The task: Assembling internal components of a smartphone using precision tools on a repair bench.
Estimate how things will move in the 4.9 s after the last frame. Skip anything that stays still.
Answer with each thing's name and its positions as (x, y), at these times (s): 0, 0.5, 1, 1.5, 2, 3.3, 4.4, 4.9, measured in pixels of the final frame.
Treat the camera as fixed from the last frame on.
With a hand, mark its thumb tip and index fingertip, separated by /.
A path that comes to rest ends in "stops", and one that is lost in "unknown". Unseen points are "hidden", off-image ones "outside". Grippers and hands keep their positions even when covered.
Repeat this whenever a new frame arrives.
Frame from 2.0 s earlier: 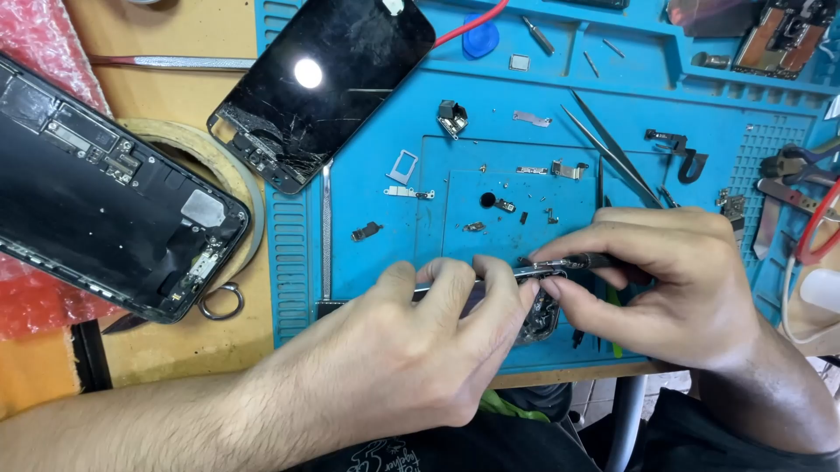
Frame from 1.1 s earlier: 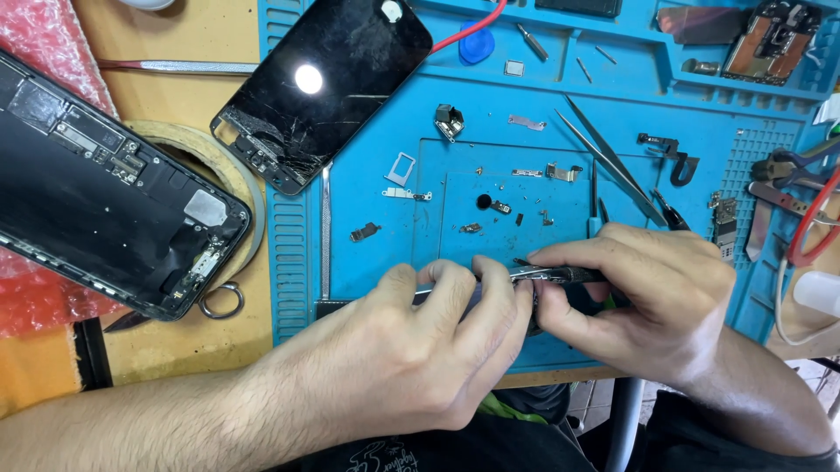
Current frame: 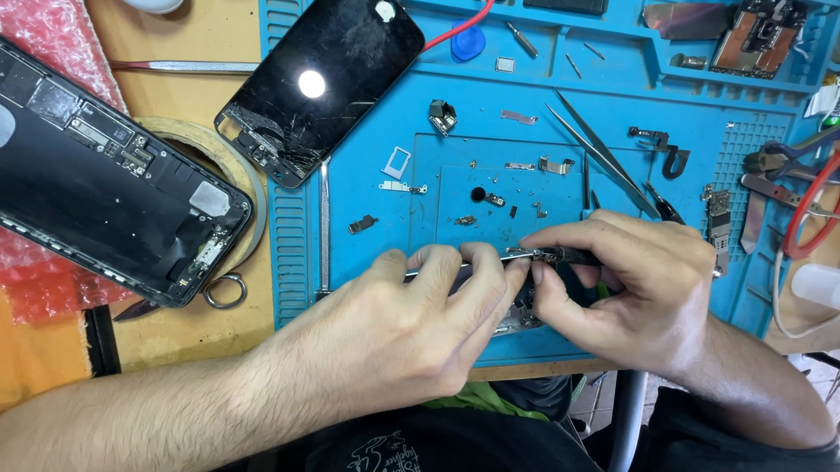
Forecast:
silver phone rear housing: (467, 288) (471, 248) (473, 236) stops
black precision screwdriver with silver cap: (609, 260) (621, 232) (588, 263) (586, 259) (594, 250) (595, 222) stops
left hand: (484, 290)/(513, 252) (481, 293)/(485, 194) (481, 265)/(483, 182) (480, 255)/(491, 186) (484, 263)/(484, 176) (474, 235)/(505, 187) stops
right hand: (543, 252)/(529, 242) (601, 231)/(633, 194) (554, 240)/(579, 217) (547, 235)/(565, 225) (564, 237)/(584, 236) (582, 212)/(575, 214) (584, 211)/(578, 209) (583, 214)/(577, 206)

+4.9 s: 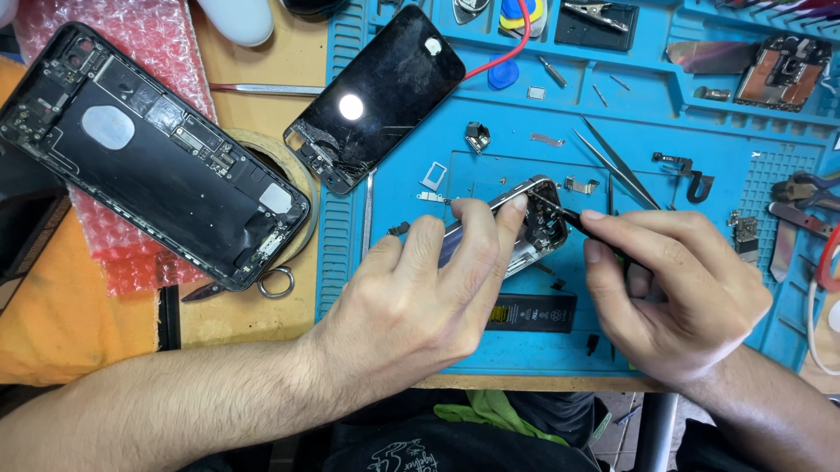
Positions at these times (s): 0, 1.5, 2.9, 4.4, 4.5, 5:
silver phone rear housing: (492, 239) (511, 233) (525, 253) (521, 243) (509, 212) (530, 276)
black precision screwdriver with silver cap: (609, 235) (594, 242) (602, 258) (634, 268) (649, 237) (605, 232)
left hand: (494, 241)/(522, 195) (522, 258)/(525, 202) (503, 241)/(549, 223) (506, 227)/(535, 208) (531, 245)/(509, 175) (532, 342)/(553, 214)
right hand: (599, 226)/(593, 218) (588, 249)/(611, 221) (618, 241)/(635, 215) (601, 266)/(666, 219) (616, 235)/(667, 180) (561, 239)/(575, 241)

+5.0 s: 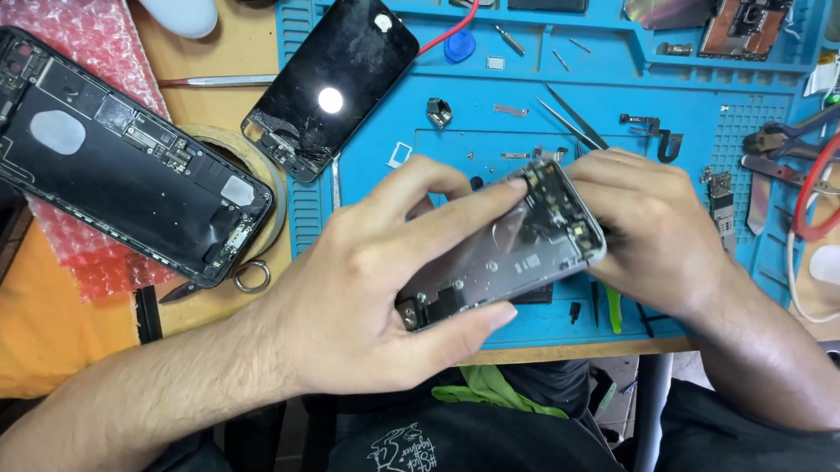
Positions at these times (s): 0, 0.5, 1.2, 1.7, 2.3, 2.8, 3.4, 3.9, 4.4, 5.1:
silver phone rear housing: (496, 249) (497, 274) (491, 269) (488, 278) (490, 283) (500, 286) (502, 297) (479, 300) (477, 299) (466, 296)
black precision screwdriver with silver cap: (578, 202) (542, 201) stops
tiny metal phone part: hidden hidden hidden hidden hidden hidden hidden (552, 229) (546, 239) (512, 250)
left hand: (502, 314)/(514, 186) (501, 335)/(523, 225) (494, 328)/(514, 218) (490, 340)/(496, 222) (502, 337)/(514, 254) (504, 341)/(510, 254) (498, 358)/(505, 264) (491, 351)/(486, 276) (487, 344)/(483, 274) (493, 342)/(478, 263)
right hand: (537, 213)/(551, 214) (541, 226)/(566, 233) (530, 243)/(574, 250) (545, 231)/(560, 240) (527, 241)/(540, 235) (515, 251)/(539, 239) (565, 201)/(574, 213) (561, 245)/(578, 229) (554, 243)/(544, 224) (517, 252)/(522, 245)

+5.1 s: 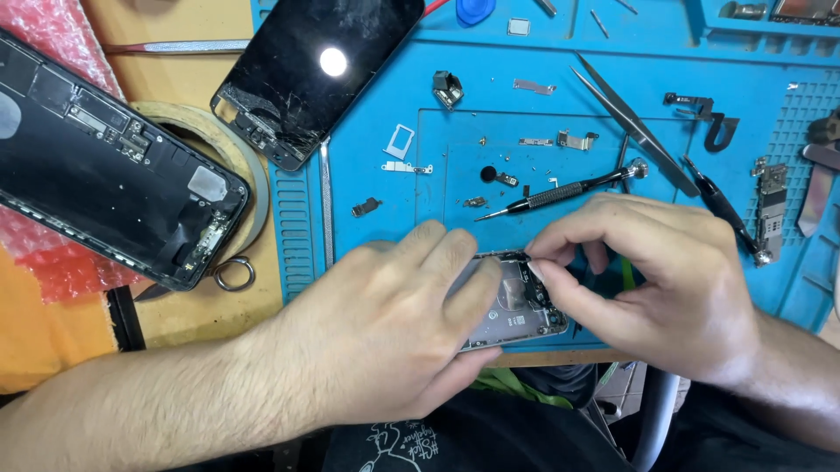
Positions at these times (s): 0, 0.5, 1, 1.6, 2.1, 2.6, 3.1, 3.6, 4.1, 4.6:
silver phone rear housing: (472, 304) (483, 297) (485, 301) (490, 296) (492, 301) (492, 302) (495, 316) (504, 313) (498, 319) (488, 309)
left hand: (500, 356)/(487, 270) (513, 300)/(516, 261) (519, 300)/(527, 268) (517, 295)/(529, 260) (510, 308)/(522, 260) (514, 301)/(527, 261) (530, 325)/(524, 269) (523, 364)/(517, 273) (524, 334)/(524, 276) (526, 301)/(525, 272)
right hand: (534, 260)/(540, 252) (552, 276)/(572, 269) (553, 285)/(579, 275) (552, 283)/(577, 274) (546, 289)/(621, 305) (544, 277)/(588, 282) (559, 265)/(588, 243) (540, 275)/(558, 221) (530, 271)/(557, 250) (536, 299)/(547, 277)

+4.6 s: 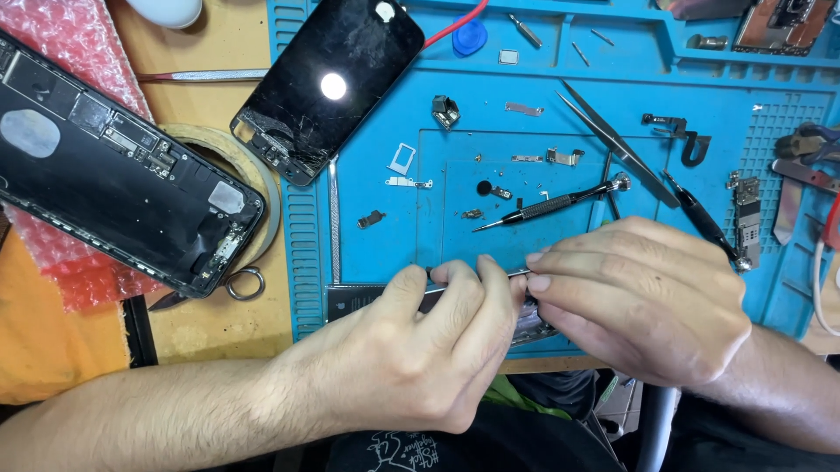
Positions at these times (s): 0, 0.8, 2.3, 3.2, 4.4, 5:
silver phone rear housing: (480, 307) (493, 305) (499, 312) (493, 311) (484, 322) (483, 316)
left hand: (515, 298)/(513, 272) (529, 297)/(538, 268) (547, 302)/(523, 277) (538, 301)/(518, 278) (515, 304)/(498, 295) (532, 302)/(502, 285)
right hand: (524, 296)/(533, 276) (548, 298)/(575, 297) (567, 294)/(632, 252) (559, 306)/(601, 330) (555, 296)/(564, 277) (549, 307)/(558, 276)

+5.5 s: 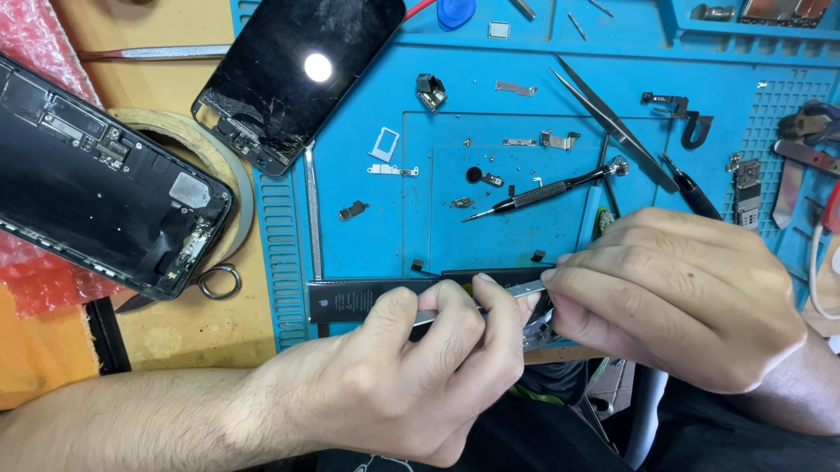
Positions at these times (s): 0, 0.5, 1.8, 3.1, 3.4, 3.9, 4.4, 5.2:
silver phone rear housing: (472, 320) (472, 320) (498, 348) (464, 326) (467, 326) (479, 347) (484, 351) (464, 345)
left hand: (523, 309)/(491, 287) (508, 331)/(495, 294) (518, 419)/(510, 294) (519, 311)/(481, 294) (514, 317)/(496, 289) (511, 384)/(513, 287) (509, 404)/(505, 297) (498, 376)/(465, 311)
right hand: (543, 305)/(548, 275) (556, 308)/(563, 270) (570, 276)/(555, 260) (537, 315)/(546, 281) (540, 314)/(549, 284) (548, 277)/(550, 268) (544, 288)/(540, 272) (506, 291)/(524, 296)

